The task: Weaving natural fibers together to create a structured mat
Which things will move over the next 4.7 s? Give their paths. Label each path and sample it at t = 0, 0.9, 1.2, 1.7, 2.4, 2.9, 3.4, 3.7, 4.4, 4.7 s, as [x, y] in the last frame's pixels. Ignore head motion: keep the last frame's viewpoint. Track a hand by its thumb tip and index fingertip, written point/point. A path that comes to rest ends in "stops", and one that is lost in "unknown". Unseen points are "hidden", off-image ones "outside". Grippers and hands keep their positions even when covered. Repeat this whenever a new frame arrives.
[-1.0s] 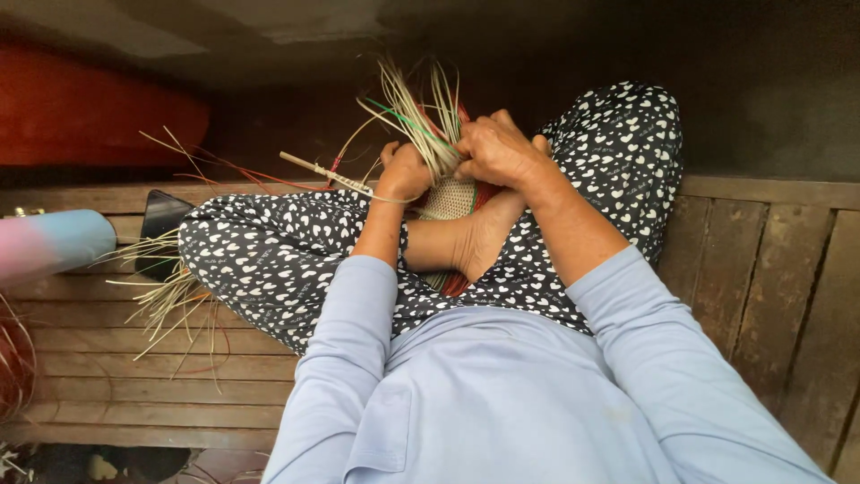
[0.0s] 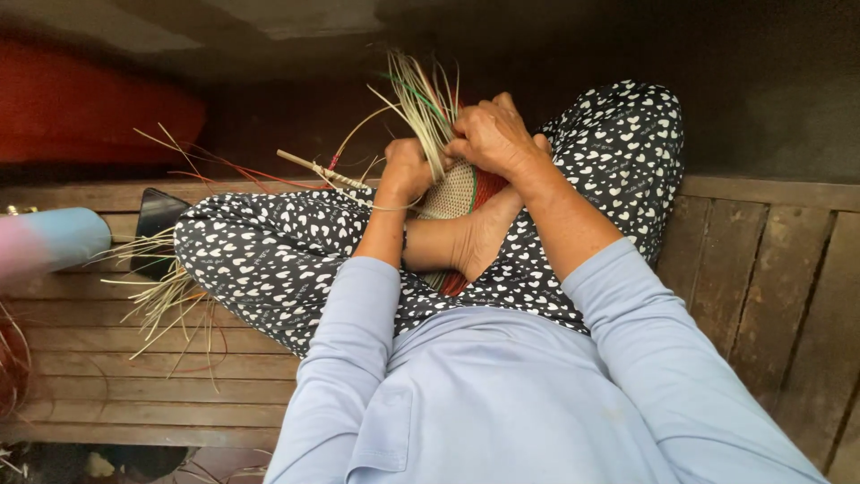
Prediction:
left hand: [453, 153]/[442, 157] [454, 156]/[448, 160] [449, 160]/[441, 159] [456, 154]/[450, 155] [443, 148]/[438, 159] [460, 156]/[448, 163] [460, 161]/[453, 160] [459, 150]/[456, 154] [458, 142]/[446, 145] [461, 141]/[454, 138]
right hand: [443, 147]/[463, 144] [447, 145]/[466, 145] [459, 172]/[471, 163] [448, 153]/[467, 149] [456, 164]/[467, 157] [447, 137]/[463, 133] [457, 148]/[469, 145] [461, 144]/[465, 139] [459, 150]/[466, 147] [463, 144]/[471, 145]

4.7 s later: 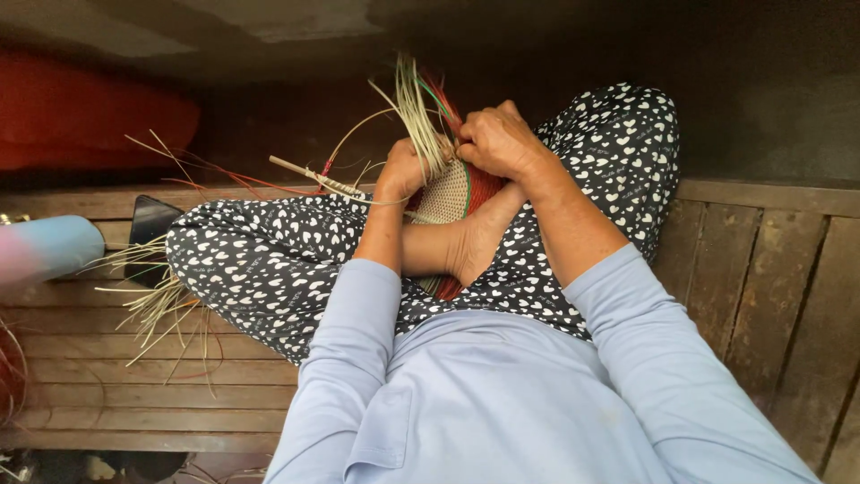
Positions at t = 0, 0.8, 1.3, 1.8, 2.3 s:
left hand: [458, 146]/[451, 143] [458, 159]/[451, 158] [465, 166]/[455, 163] [458, 153]/[448, 157] [459, 154]/[445, 161]

